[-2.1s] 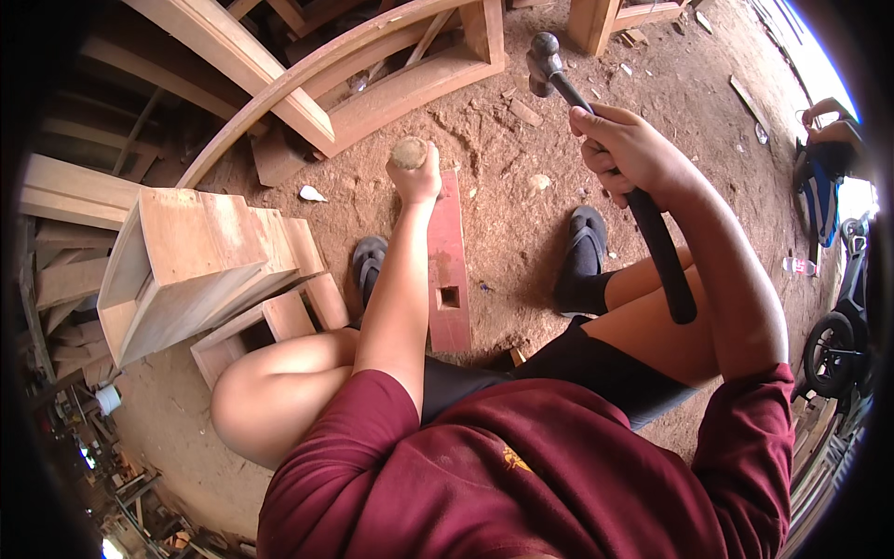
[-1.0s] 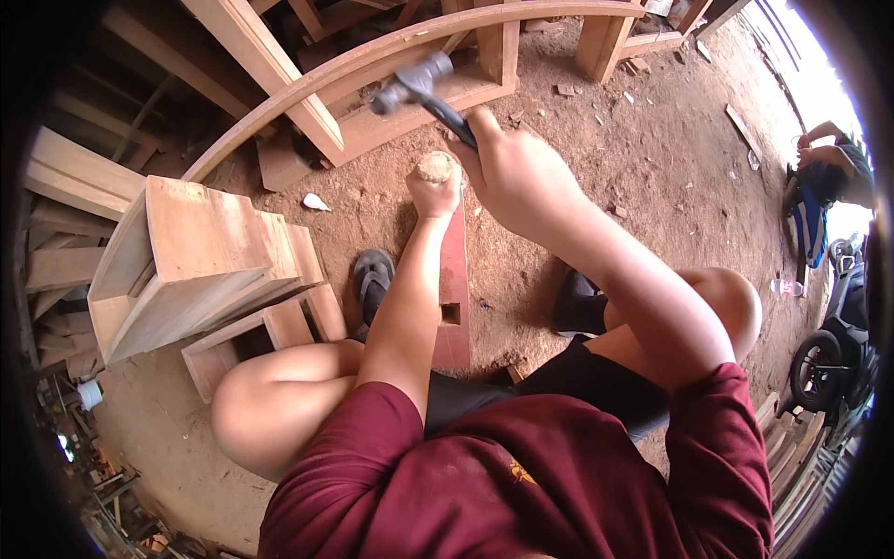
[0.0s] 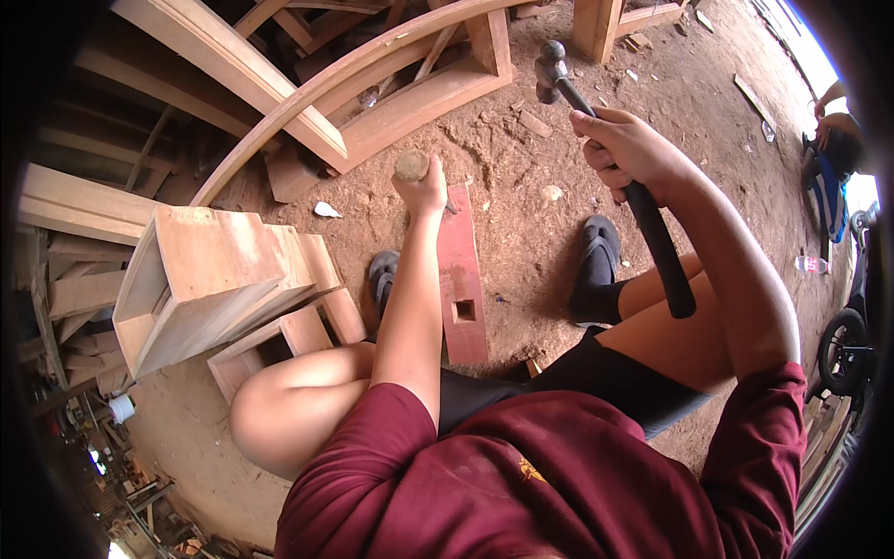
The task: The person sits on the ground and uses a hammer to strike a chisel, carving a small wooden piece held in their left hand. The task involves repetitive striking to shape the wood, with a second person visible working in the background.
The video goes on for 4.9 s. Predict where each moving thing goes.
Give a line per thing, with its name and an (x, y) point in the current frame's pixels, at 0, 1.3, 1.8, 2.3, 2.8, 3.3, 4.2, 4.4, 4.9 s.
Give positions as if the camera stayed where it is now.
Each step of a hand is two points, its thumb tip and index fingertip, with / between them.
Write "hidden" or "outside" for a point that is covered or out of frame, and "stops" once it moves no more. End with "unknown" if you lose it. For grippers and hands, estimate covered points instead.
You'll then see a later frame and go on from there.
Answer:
ball-peen hammer with black handle: (631, 189) (636, 194) (524, 66) (434, 105) (632, 199) (635, 192) (453, 120) (459, 134) (601, 165)
chisel with wooden handle: (418, 175) (423, 173) (438, 169) (428, 169) (417, 174) (425, 171) (447, 168) (454, 170) (414, 168)
left hand: (433, 155)/(411, 156) (439, 154)/(437, 163) (455, 154)/(457, 161) (441, 156)/(444, 157) (431, 153)/(433, 159) (436, 154)/(435, 162) (467, 156)/(463, 153) (473, 156)/(468, 155) (433, 154)/(435, 163)
right hand: (574, 117)/(585, 139) (577, 116)/(583, 143) (452, 43)/(489, 52) (422, 128)/(453, 116) (565, 155)/(581, 162) (570, 148)/(589, 160) (470, 140)/(483, 128) (470, 149)/(487, 135) (570, 166)/(580, 159)

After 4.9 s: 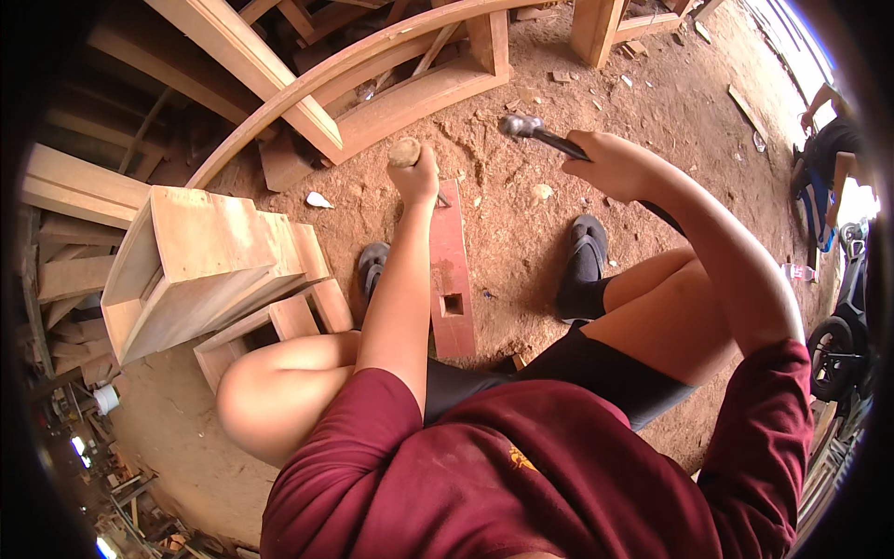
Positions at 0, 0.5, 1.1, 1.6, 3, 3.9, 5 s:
ball-peen hammer with black handle: (594, 165) (630, 180) (613, 183) (585, 177) (554, 149) (556, 200) (620, 174)
chisel with wooden handle: (411, 161) (392, 169) (395, 172) (415, 165) (415, 168) (399, 173) (405, 174)
left hand: (429, 148)/(432, 157) (399, 140)/(404, 157) (406, 148)/(405, 159) (431, 149)/(430, 151) (427, 150)/(428, 160) (415, 156)/(414, 162) (419, 157)/(419, 164)
right hand: (565, 164)/(574, 158) (570, 120)/(582, 135) (552, 119)/(566, 133) (523, 126)/(540, 143) (498, 120)/(521, 122) (503, 178)/(514, 179) (557, 109)/(566, 123)

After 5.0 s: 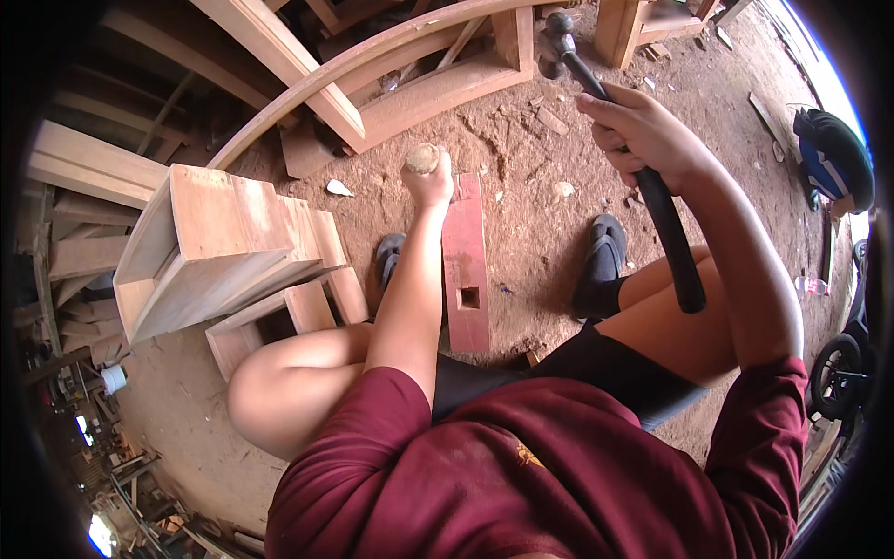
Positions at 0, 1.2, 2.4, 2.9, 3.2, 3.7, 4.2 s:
ball-peen hammer with black handle: (643, 170) (571, 166) (644, 187) (569, 127) (478, 158) (554, 159) (650, 171)
left hand: (439, 149)/(439, 156) (435, 145)/(437, 157) (433, 144)/(434, 151) (448, 145)/(448, 151) (459, 144)/(457, 146) (451, 142)/(453, 149) (436, 139)/(429, 142)
right hand: (582, 102)/(590, 117) (567, 180)/(571, 169) (586, 117)/(601, 135) (530, 108)/(544, 104) (480, 154)/(496, 144) (558, 174)/(563, 168) (599, 108)/(606, 122)

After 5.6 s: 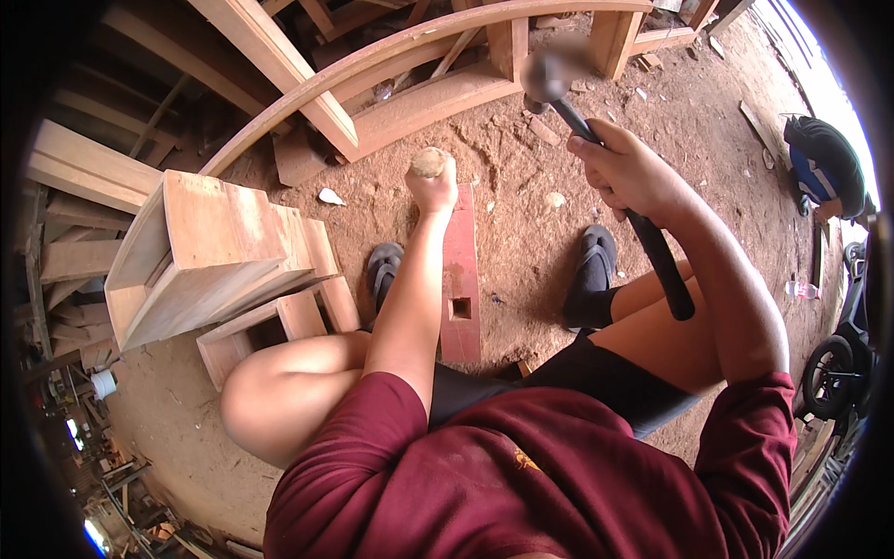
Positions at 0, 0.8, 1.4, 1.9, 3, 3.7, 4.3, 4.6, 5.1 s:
ball-peen hammer with black handle: (624, 196) (465, 133) (630, 194) (663, 191) (661, 193) (664, 200) (667, 201) (668, 201) (596, 205)
chisel with wooden handle: (432, 169) (431, 171) (412, 171) (431, 172) (427, 170) (425, 171) (423, 176) (421, 176) (443, 178)
left hand: (444, 153)/(447, 165) (450, 157)/(451, 158) (426, 144)/(429, 161) (440, 145)/(443, 159) (432, 149)/(424, 155) (435, 150)/(436, 157) (427, 153)/(436, 170) (425, 153)/(431, 168) (455, 162)/(459, 169)
right hand: (572, 143)/(580, 156) (470, 153)/(481, 140) (574, 136)/(586, 148) (618, 104)/(633, 127) (614, 111)/(621, 127) (616, 113)/(630, 138) (619, 113)/(634, 140) (619, 112)/(633, 140) (550, 161)/(556, 158)

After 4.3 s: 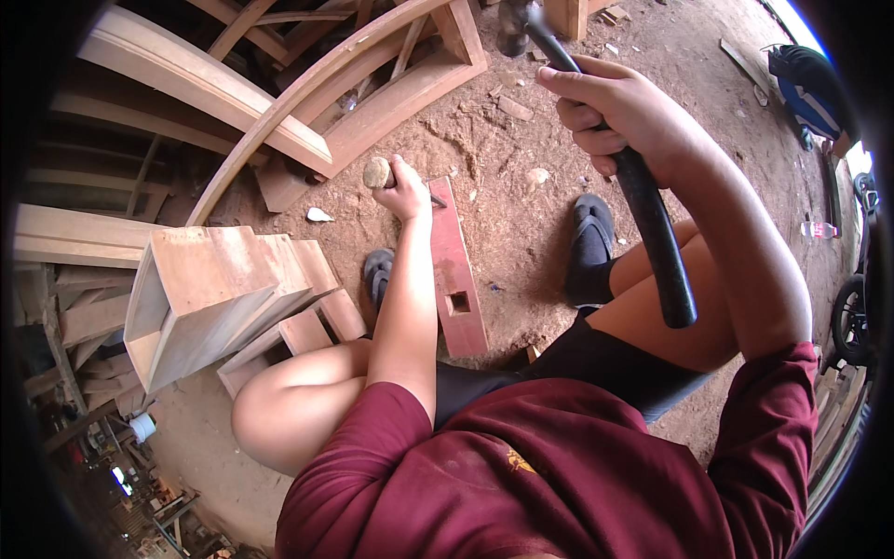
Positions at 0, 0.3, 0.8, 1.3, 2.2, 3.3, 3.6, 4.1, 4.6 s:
ball-peen hammer with black handle: (624, 161) (625, 160) (549, 180) (432, 165) (599, 184) (609, 191) (612, 193) (575, 186) (455, 165)
chisel with wooden handle: (393, 180) (390, 181) (413, 178) (424, 181) (401, 183) (398, 186) (396, 188) (398, 187) (425, 179)
left hand: (393, 157)/(404, 172) (390, 157)/(398, 171) (422, 160)/(427, 166) (437, 162)/(435, 163) (406, 162)/(416, 174) (404, 162)/(414, 174) (404, 164)/(407, 174) (410, 166)/(416, 173) (434, 161)/(435, 165)
right hand: (544, 74)/(570, 100) (542, 73)/(569, 100) (484, 145)/(496, 139) (436, 182)/(450, 165) (510, 107)/(519, 129) unknown

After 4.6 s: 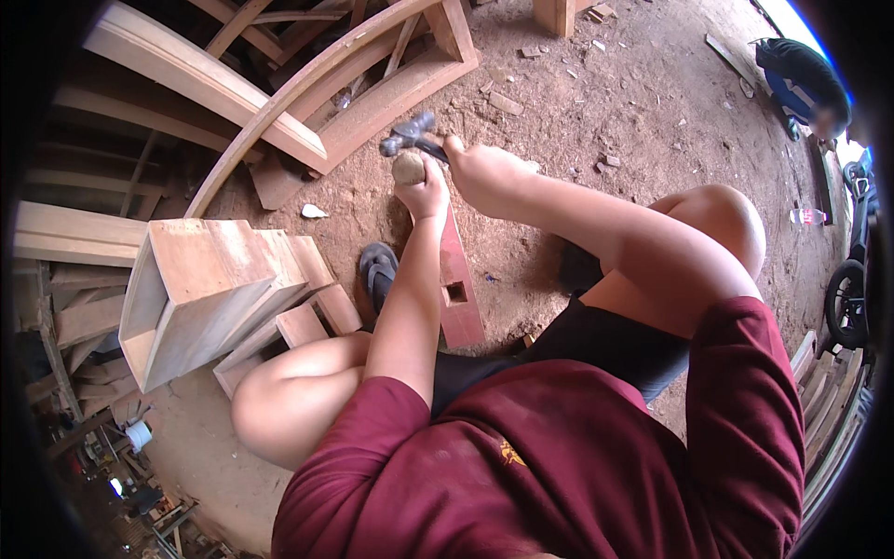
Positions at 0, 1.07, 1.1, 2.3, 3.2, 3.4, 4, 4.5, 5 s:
ball-peen hammer with black handle: (444, 154) (507, 174) (507, 173) (400, 137) (574, 63) (571, 90) (602, 132) (594, 149) (597, 151)
chisel with wooden handle: (413, 173) (389, 183) (389, 183) (404, 183) (410, 163) (401, 168) (385, 191) stops
left hand: (422, 155)/(423, 159) (397, 160)/(401, 171) (396, 160)/(401, 170) (416, 165)/(419, 170) (420, 150)/(415, 150) (422, 157)/(408, 158) (391, 167)/(396, 177) stops
right hand: (452, 170)/(456, 152) (448, 127)/(463, 137) (449, 127)/(464, 136) (423, 161)/(418, 135) (512, 21)/(499, 23) (516, 43)/(496, 45) (540, 59)/(551, 65) (525, 78)/(532, 82) (530, 78)/(535, 83)

